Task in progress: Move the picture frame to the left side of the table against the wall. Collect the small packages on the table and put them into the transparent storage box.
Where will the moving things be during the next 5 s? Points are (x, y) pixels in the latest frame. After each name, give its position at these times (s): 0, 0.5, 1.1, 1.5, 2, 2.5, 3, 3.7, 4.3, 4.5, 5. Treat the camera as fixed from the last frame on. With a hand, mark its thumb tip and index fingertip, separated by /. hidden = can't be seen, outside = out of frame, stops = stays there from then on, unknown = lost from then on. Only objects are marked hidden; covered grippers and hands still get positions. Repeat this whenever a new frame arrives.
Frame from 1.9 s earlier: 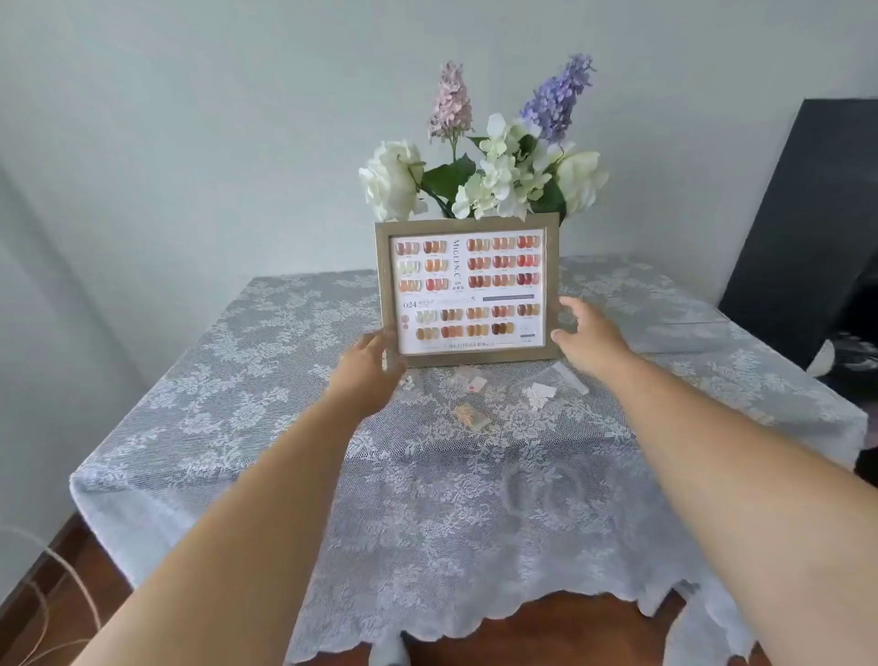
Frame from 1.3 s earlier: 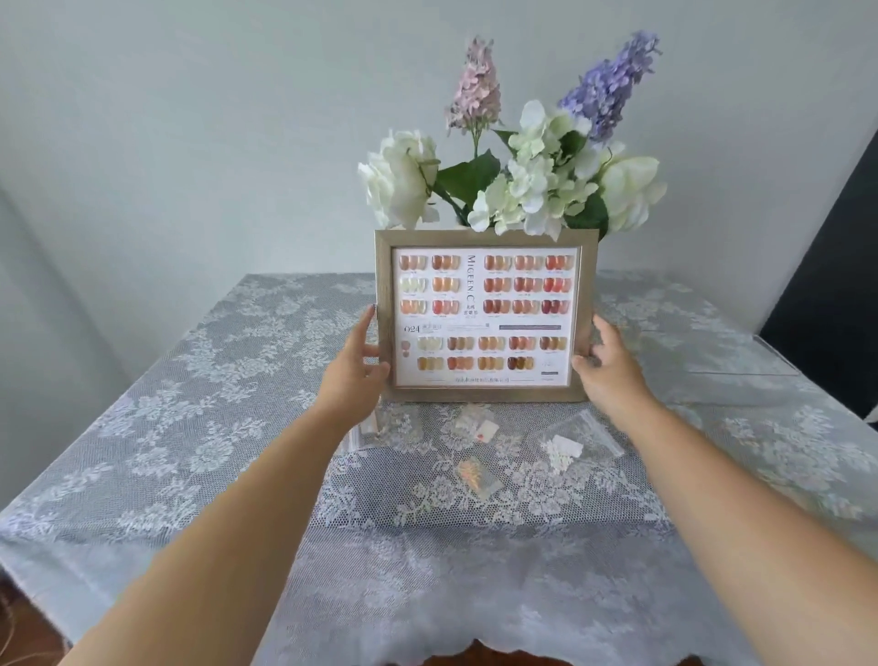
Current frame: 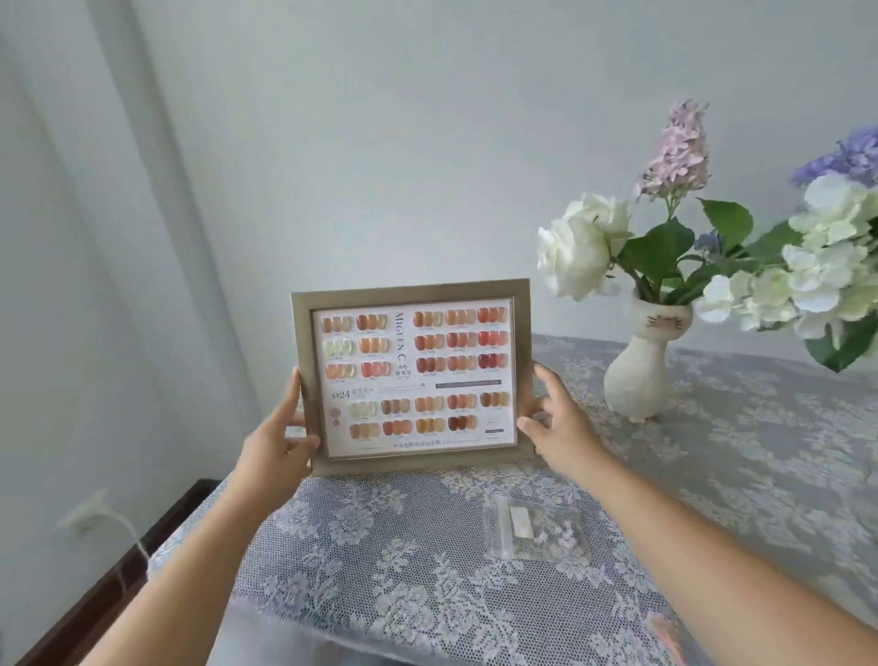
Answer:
gold picture frame with nail color chart: (414, 376) (411, 316) (451, 286) (459, 283) (461, 291) (474, 306) stops
left hand: (313, 434)/(300, 366) (319, 364)/(310, 307) (378, 319)/(374, 273) (387, 309)/(387, 266) (388, 317)/(389, 275) (395, 332)/(396, 287) (393, 339)/(392, 295) (434, 350)/(423, 314) (551, 521)/(546, 468) (567, 548)/(548, 487) (570, 555)/(533, 483)
right hand: (516, 419)/(531, 359) (494, 362)/(508, 310) (517, 324)/(529, 286) (520, 323)/(534, 287) (523, 328)/(538, 295) (535, 348)/(546, 337) (537, 352)/(554, 318) (531, 364)/(534, 331) (651, 483)/(637, 444) (723, 529)/(705, 486) (782, 619)/(763, 550)

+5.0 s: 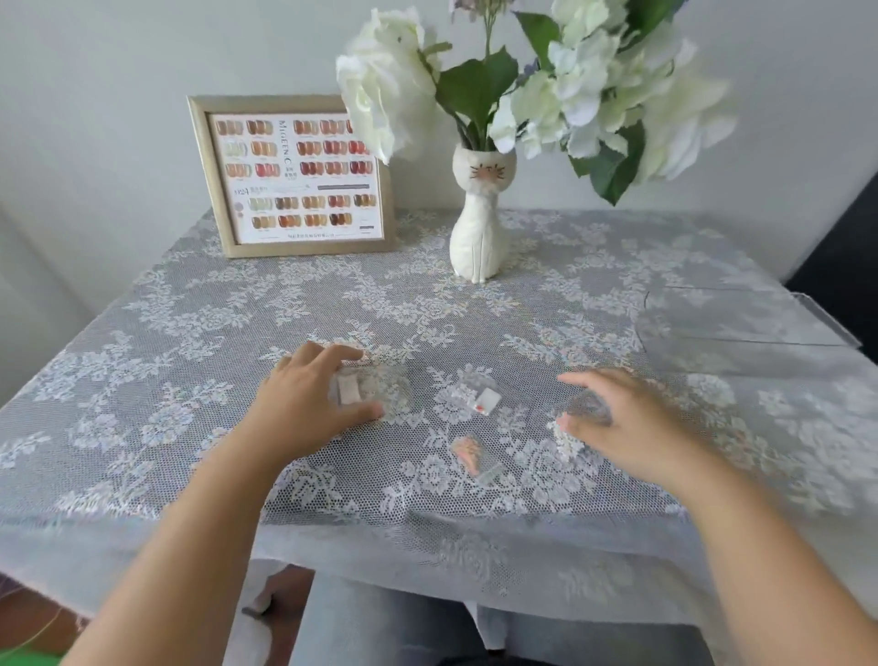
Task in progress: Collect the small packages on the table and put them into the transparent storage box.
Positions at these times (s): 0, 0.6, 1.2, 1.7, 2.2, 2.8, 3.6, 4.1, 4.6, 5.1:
large clear packet of charms: (373, 389) (375, 384) (639, 323) (741, 319) (703, 339) hidden hidden hidden hidden hidden
clear packet of white pieces: (572, 430) (582, 428) (727, 394) (858, 299) (795, 329) (786, 340) (772, 357) (772, 357) hidden hidden
small packet with red-marked white label: (477, 398) (477, 398) (477, 398) (477, 398) (477, 398) (477, 398) (477, 398) (493, 364) (690, 305) (782, 329)
small packet of orange pieces: (472, 457) (472, 457) (472, 457) (472, 457) (472, 457) (472, 457) (469, 457) (472, 443) (586, 368) (724, 305)
left hand: (388, 408)/(363, 352) (379, 393)/(368, 345) (621, 310)/(639, 294) (711, 300)/(735, 288) (674, 311)/(698, 305) (610, 338)/(612, 315) (483, 472)/(494, 422) (479, 448)/(477, 439) (581, 365)/(590, 364) (706, 299)/(723, 296)
right hand: (557, 420)/(554, 371) (574, 417)/(562, 374) (736, 381)/(724, 355) outside/(868, 278) (781, 314)/(767, 315) (694, 303)/(677, 288) (489, 410)/(496, 376) (527, 379)/(519, 379) (742, 310)/(736, 294) (825, 307)/(798, 323)

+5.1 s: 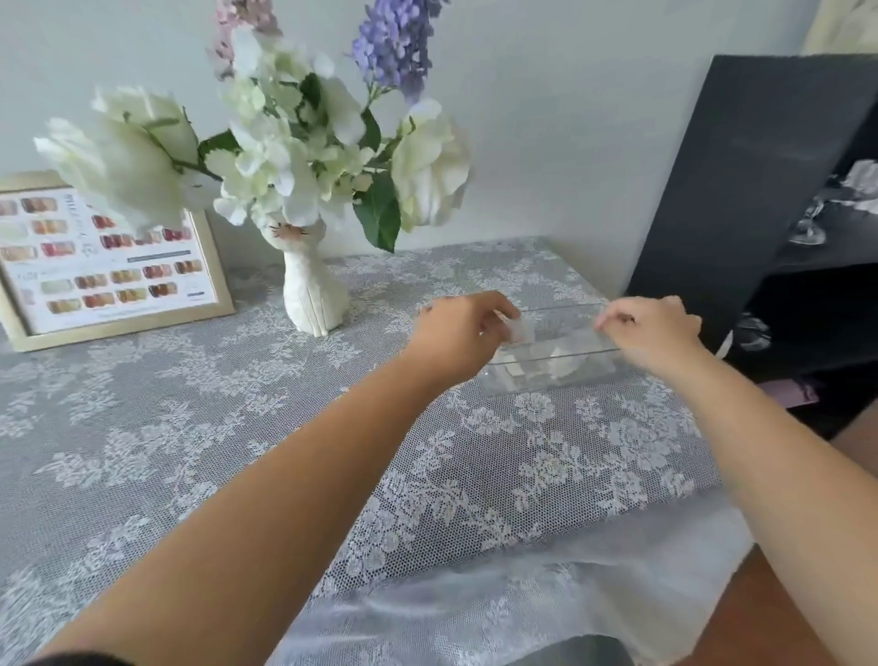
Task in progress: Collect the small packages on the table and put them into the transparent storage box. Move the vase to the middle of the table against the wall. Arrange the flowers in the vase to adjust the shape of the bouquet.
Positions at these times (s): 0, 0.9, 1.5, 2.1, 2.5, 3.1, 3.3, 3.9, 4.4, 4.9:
small packet of orange pieces: (513, 330) (511, 373) hidden hidden hidden hidden hidden hidden hidden hidden
white cat-shaped vase: (310, 279) (310, 279) (310, 279) (299, 275) (302, 257) (306, 240) (306, 240) (276, 219) stops
white hydrangea stem: (281, 137) (281, 137) (281, 137) (281, 137) (281, 137) (281, 137) (281, 137) (281, 137) (236, 75) (245, 15)
white rose stem with paired blooms: (121, 158) (121, 158) (121, 158) (121, 158) (121, 158) (121, 158) (121, 158) (121, 158) (121, 158) (182, 114)
left hand: (500, 326)/(515, 321) (468, 324)/(479, 316) (294, 350)/(283, 330) (297, 308)/(283, 279) (298, 289)/(288, 261) (303, 268)/(293, 246) (303, 266)/(293, 245) (265, 243)/(236, 215) (238, 177)/(167, 100) (212, 133)/(196, 120)
right hand: (608, 315)/(591, 332) (593, 311)/(572, 311) (378, 315)/(364, 313) (320, 300)/(333, 271) (321, 280)/(333, 256) (326, 262)/(336, 239) (327, 262)/(337, 239) (340, 250)/(324, 238) (285, 174)/(263, 64) (282, 75)/(287, 16)

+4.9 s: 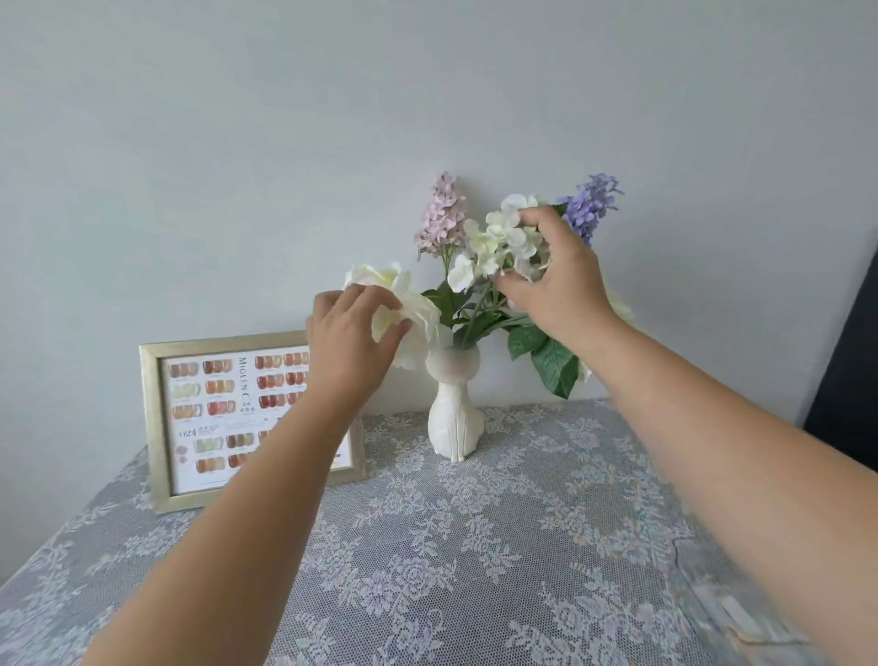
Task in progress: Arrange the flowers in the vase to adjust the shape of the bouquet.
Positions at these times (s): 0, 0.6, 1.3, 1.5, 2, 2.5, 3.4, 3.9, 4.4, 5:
white hydrangea stem: (502, 243) (481, 201) (465, 219) (456, 219) (524, 131) (526, 226) (480, 253) (500, 254) (432, 201) (430, 207)
left hand: (406, 320)/(393, 307) (397, 278)/(385, 269) (395, 281)/(386, 274) (401, 284)/(392, 275) (397, 284)/(388, 276) (403, 291)/(390, 283) (406, 300)/(399, 294) (399, 302)/(392, 296) (397, 298)/(390, 289) (399, 287)/(391, 281)
right hand: (492, 275)/(508, 226) (475, 244)/(481, 186) (471, 260)/(461, 196) (463, 260)/(449, 198) (504, 182)/(519, 116) (527, 259)/(536, 200) (478, 266)/(503, 239) (483, 319)/(484, 320) (447, 271)/(461, 276) (449, 280)/(461, 279)

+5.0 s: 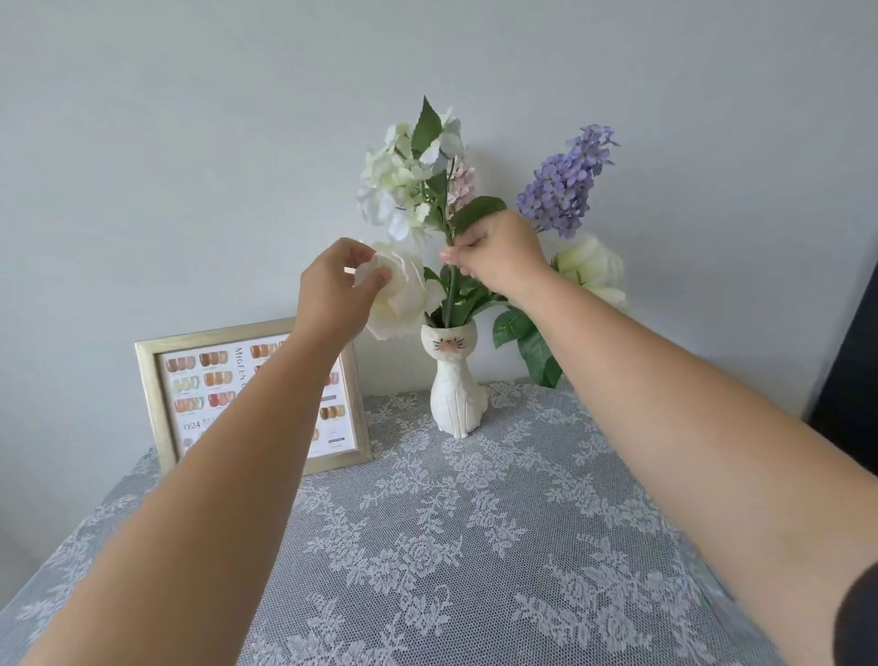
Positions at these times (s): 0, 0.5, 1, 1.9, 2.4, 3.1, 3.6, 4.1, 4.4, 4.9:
white hydrangea stem: (406, 176) (392, 186) (393, 184) (421, 182) (409, 185) (400, 212) (418, 259) (426, 273) (407, 276) (407, 276)
white rose stem with paired blooms: (399, 293) (401, 292) (405, 292) (401, 285) (385, 269) (380, 276) (376, 283) (378, 291) (372, 277) (372, 277)
left hand: (384, 265)/(376, 259) (386, 266)/(381, 261) (386, 265)/(370, 250) (406, 329)/(411, 320) (408, 305)/(409, 299) (407, 309)/(409, 299) (402, 316)/(403, 295) (401, 340)/(400, 321) (353, 301)/(338, 261) (389, 323)/(398, 260)
right hand: (436, 254)/(450, 252) (435, 255)/(447, 249) (439, 254)/(451, 250) (447, 259)/(466, 270) (439, 256)/(453, 272) (448, 269)/(456, 276) (446, 293)/(449, 296) (465, 307)/(454, 291) (413, 282)/(428, 211) (452, 334)/(432, 278)

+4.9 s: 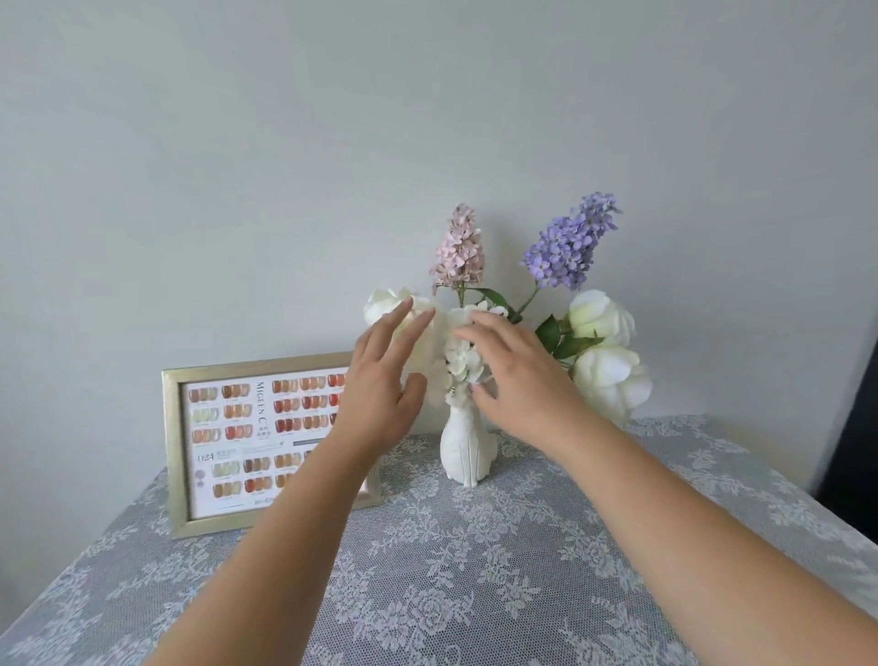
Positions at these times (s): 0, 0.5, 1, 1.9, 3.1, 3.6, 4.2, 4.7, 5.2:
white hydrangea stem: (466, 350) (466, 350) (503, 357) (490, 361) (464, 386) stops
large white rose: (612, 380) (612, 380) (595, 326) (507, 320) (528, 328) (515, 334) (479, 307) (485, 308) (487, 314)
small white rose: (601, 319) (601, 319) (601, 319) (601, 319) (601, 319) (570, 311) (544, 296) (525, 295) (523, 337)
left hand: (416, 369)/(430, 310) (518, 358)/(516, 314) (457, 402)/(464, 373) (460, 400)/(468, 387) (491, 369)/(496, 352) (518, 380)/(525, 306) (483, 315)/(470, 281) (497, 316)/(481, 285) (495, 321)/(478, 286)
right hand: (476, 383)/(459, 329) (557, 461)/(585, 437) (563, 346)/(585, 309) (485, 321)/(497, 306) (618, 302)/(622, 287) (545, 334)/(550, 283) (532, 315)/(531, 271) (511, 310)/(514, 295) (516, 356)/(515, 340)

